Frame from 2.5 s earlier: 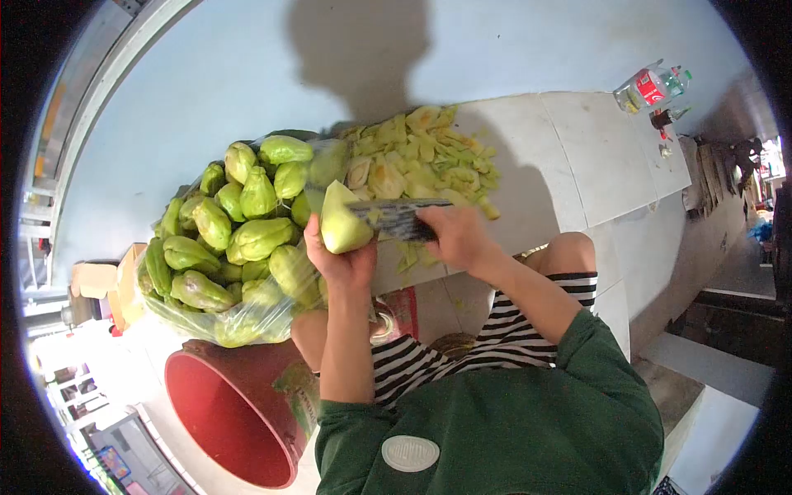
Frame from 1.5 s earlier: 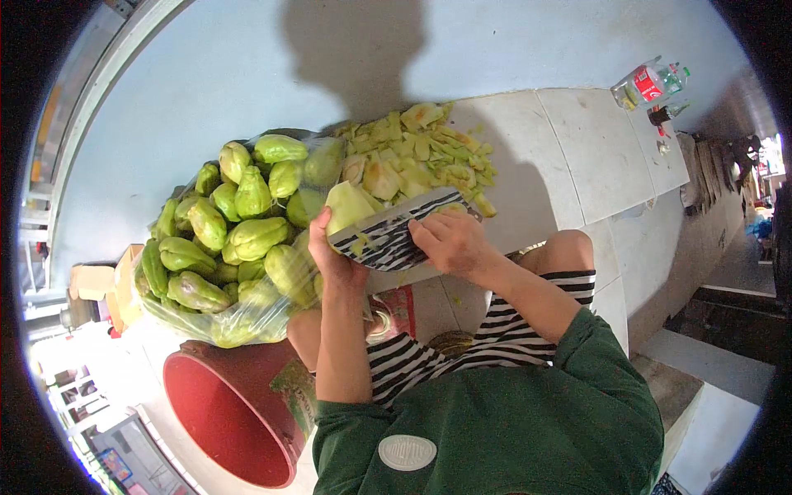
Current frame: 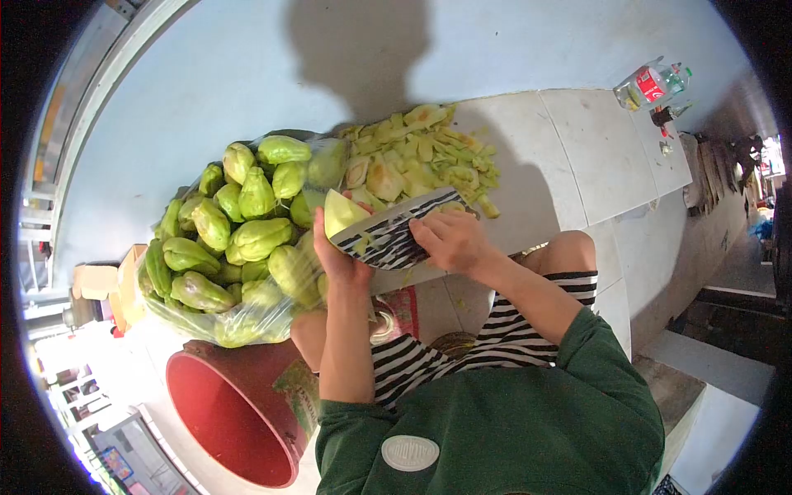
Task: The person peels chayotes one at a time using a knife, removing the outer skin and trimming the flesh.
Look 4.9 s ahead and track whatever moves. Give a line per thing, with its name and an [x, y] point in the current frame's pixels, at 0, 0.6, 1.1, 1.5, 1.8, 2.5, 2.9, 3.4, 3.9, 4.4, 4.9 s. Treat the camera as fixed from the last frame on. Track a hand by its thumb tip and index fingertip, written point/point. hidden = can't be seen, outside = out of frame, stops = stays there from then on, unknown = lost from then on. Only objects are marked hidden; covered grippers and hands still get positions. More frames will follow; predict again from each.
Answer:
broad dark steel knife: [394, 235] [401, 217] [403, 195] [404, 218] [407, 191] [393, 235] [390, 238] [396, 224] [398, 219] [404, 212] [421, 174]
peeled pale green chayote: [343, 215] [352, 224] [367, 227] [365, 230] [365, 225] [337, 218] [348, 213] [349, 218] [351, 224] [358, 228] [341, 219]
left hand: [316, 208]/[347, 194] [324, 206]/[350, 192] [336, 207]/[364, 194] [334, 207]/[360, 192] [338, 207]/[373, 189] [309, 216]/[342, 192] [322, 217]/[359, 196] [324, 216]/[353, 192] [326, 220]/[349, 194] [327, 223]/[352, 195] [315, 219]/[341, 187]
right hand: [422, 244]/[415, 227] [431, 239]/[424, 214] [436, 220]/[435, 201] [438, 231]/[425, 211] [437, 208]/[437, 195] [426, 247]/[419, 230] [419, 249]/[411, 231] [427, 237]/[427, 224] [434, 236]/[432, 221] [441, 231]/[434, 209] [439, 191]/[444, 185]

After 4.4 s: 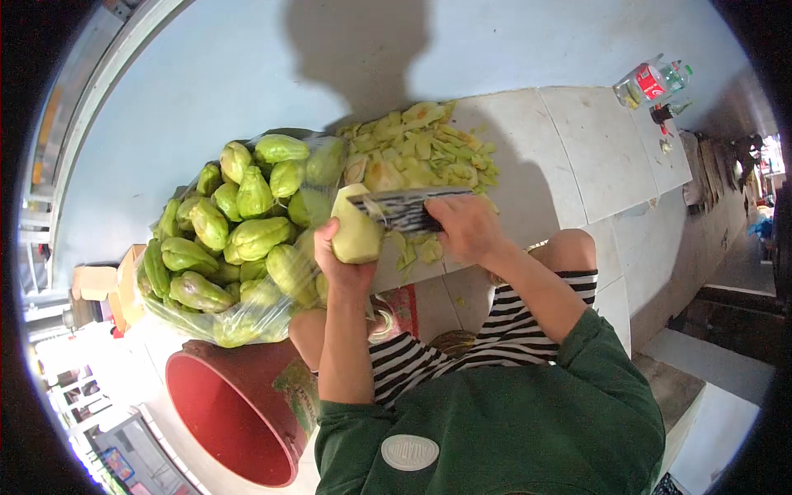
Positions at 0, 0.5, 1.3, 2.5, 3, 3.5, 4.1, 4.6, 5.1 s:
broad dark steel knife: [402, 210] [419, 172] [404, 208] [422, 213] [389, 251] [386, 258] [383, 252] [434, 271] [440, 285]
peeled pale green chayote: [355, 226] [339, 218] [341, 221] [349, 208] [354, 220] [358, 234] [368, 244] [390, 268] [401, 290]
left hand: [324, 222]/[349, 194] [312, 218]/[338, 185] [306, 208]/[327, 189] [323, 191]/[334, 183] [323, 198]/[339, 190] [327, 210]/[336, 201] [335, 222]/[346, 214] [381, 272]/[388, 233] [400, 293]/[406, 266]
right hand: [439, 229]/[432, 208] [438, 189]/[442, 183] [432, 235]/[431, 211] [434, 235]/[440, 229] [398, 280]/[410, 277] [397, 284]/[410, 283] [393, 282]/[405, 279] [435, 295]/[446, 303] [419, 314]/[425, 317]

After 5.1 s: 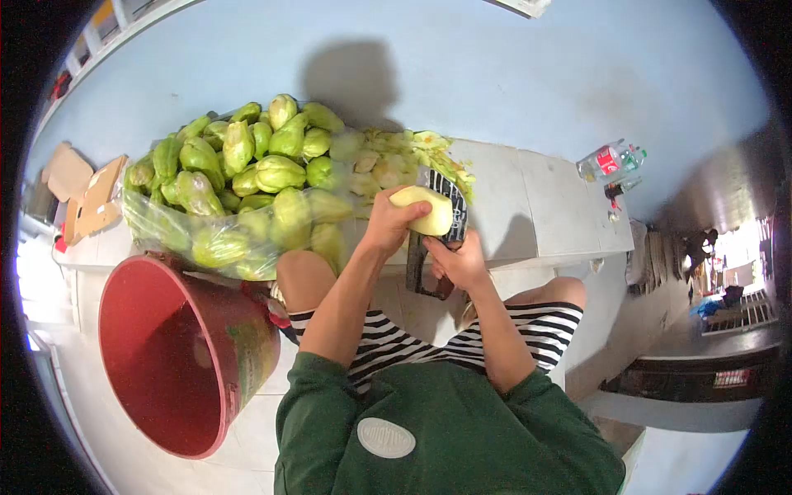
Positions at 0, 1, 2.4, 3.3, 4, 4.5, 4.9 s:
broad dark steel knife: [450, 218] [412, 246] [413, 187] [404, 189] [411, 188] stops
peeled pale green chayote: [424, 210] [421, 210] [354, 189] [360, 185] [367, 185] [369, 184] [377, 190]
peeled chayote half: hidden [426, 196] [436, 167] stops
left hand: [429, 206]/[430, 197] [425, 197]/[417, 179] [321, 178]/[348, 168] [341, 154]/[367, 159] [348, 155]/[372, 162] stops
right hand: [427, 243]/[431, 246] [415, 237]/[419, 230] [428, 198]/[434, 212] [418, 190]/[425, 215] [423, 192]/[429, 212] stops

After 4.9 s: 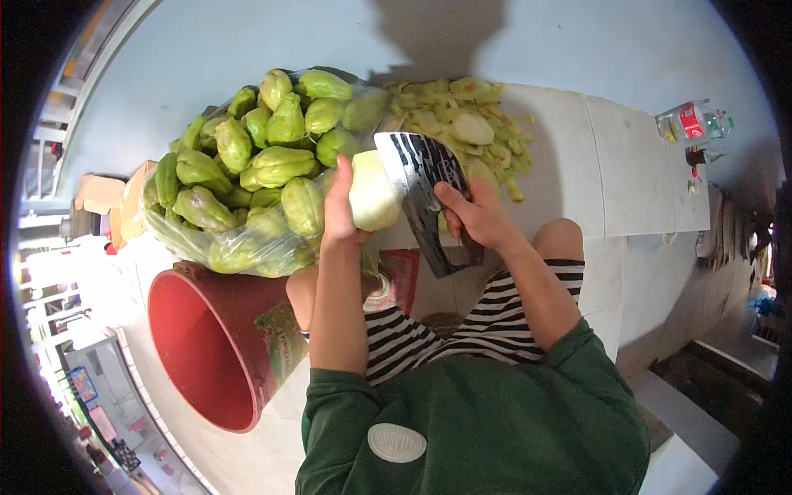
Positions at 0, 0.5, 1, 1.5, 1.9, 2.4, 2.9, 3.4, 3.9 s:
broad dark steel knife: [421, 178] [427, 163] [426, 159] [413, 168] [366, 222] [369, 215] [365, 201] [449, 146] [417, 171]
peeled pale green chayote: [375, 191] [387, 188] [397, 192] [350, 176] [335, 181] [349, 180] [367, 180] [355, 176] [363, 174]
left hand: [335, 157]/[374, 154] [344, 157]/[392, 154] [356, 153]/[402, 155] [296, 172]/[339, 142] [283, 192]/[316, 153] [301, 185]/[336, 154] [316, 182]/[354, 155] [312, 158]/[357, 139] [345, 159]/[361, 152]
right hand: [435, 186]/[450, 210] [441, 175]/[451, 208] [435, 178]/[447, 204] [434, 203]/[443, 193] [400, 252]/[406, 239] [404, 246]/[407, 231] [404, 237]/[405, 222] [456, 171]/[462, 168] [440, 199]/[449, 188]

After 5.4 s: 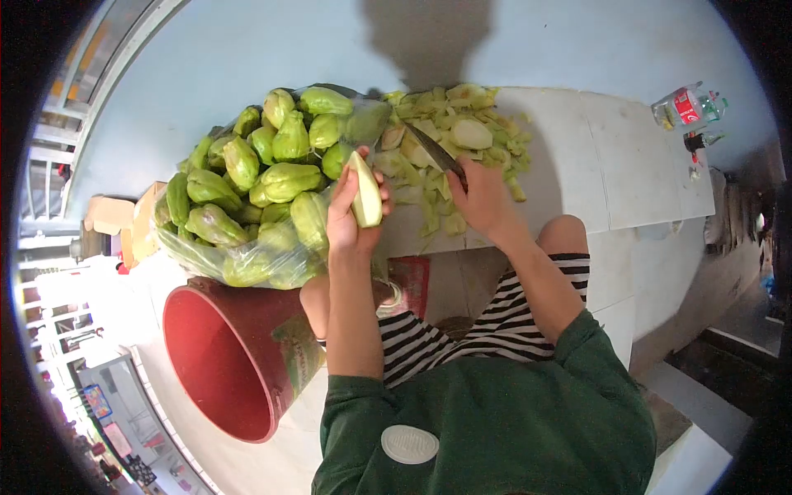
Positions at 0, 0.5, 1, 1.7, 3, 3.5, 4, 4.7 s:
broad dark steel knife: [434, 151] [417, 215] [430, 158] [553, 133] [560, 150] [490, 171] [441, 193] [443, 183]
peeled pale green chayote: [364, 191] [392, 210] [375, 213] [212, 356] hidden hidden hidden hidden
peeled chayote half: [471, 135] [471, 135] [471, 135] [471, 135] [468, 126] [403, 154] [384, 170] [394, 176]
left hand: [345, 171]/[363, 154] [400, 202]/[404, 191] [369, 202]/[390, 194] [203, 356]/[191, 348] [472, 129]/[465, 112] [377, 138]/[404, 124] [345, 151]/[392, 140] [357, 157]/[388, 144]
right hand: [454, 176]/[460, 172] [446, 228]/[445, 210] [454, 189]/[461, 176] [549, 155]/[552, 160] [566, 170]/[565, 167] [508, 179]/[511, 192] [458, 200]/[466, 211] [460, 190]/[464, 209]

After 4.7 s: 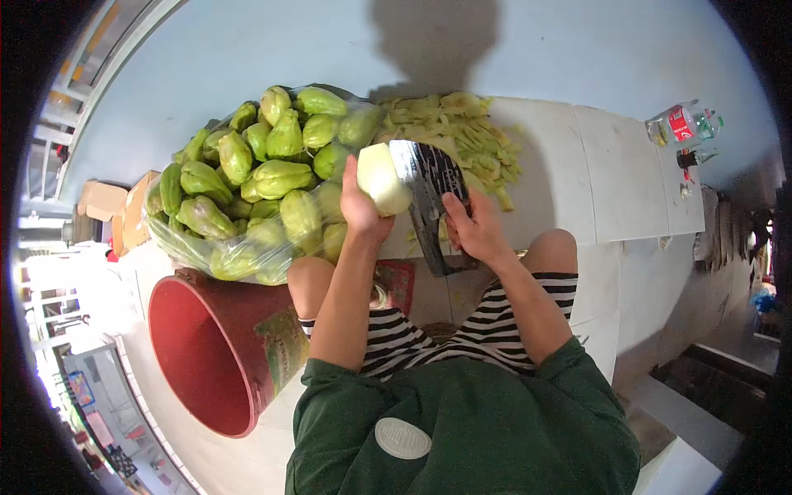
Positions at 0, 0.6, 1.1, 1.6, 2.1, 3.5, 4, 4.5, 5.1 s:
broad dark steel knife: [431, 188] [431, 175] [457, 164] [377, 220] [373, 223] [365, 207] [393, 175] [422, 162] [427, 162]
peeled chayote half: [382, 178] [399, 182] [369, 172] [346, 176] [350, 177] [362, 177] [365, 170] [362, 150] [373, 157]
left hand: [348, 158]/[379, 147] [364, 157]/[397, 153] [334, 153]/[376, 138] [301, 179]/[332, 152] [303, 183]/[334, 154] [314, 186]/[345, 153] [323, 162]/[362, 139] [320, 132]/[367, 116] [338, 126]/[380, 126]
right hand: [447, 195]/[450, 215] [442, 187]/[448, 204] [460, 184]/[469, 185] [408, 249]/[413, 238] [403, 246]/[408, 239] [399, 235]/[403, 224] [413, 206]/[423, 196] [431, 179]/[443, 171] [442, 169]/[446, 181]

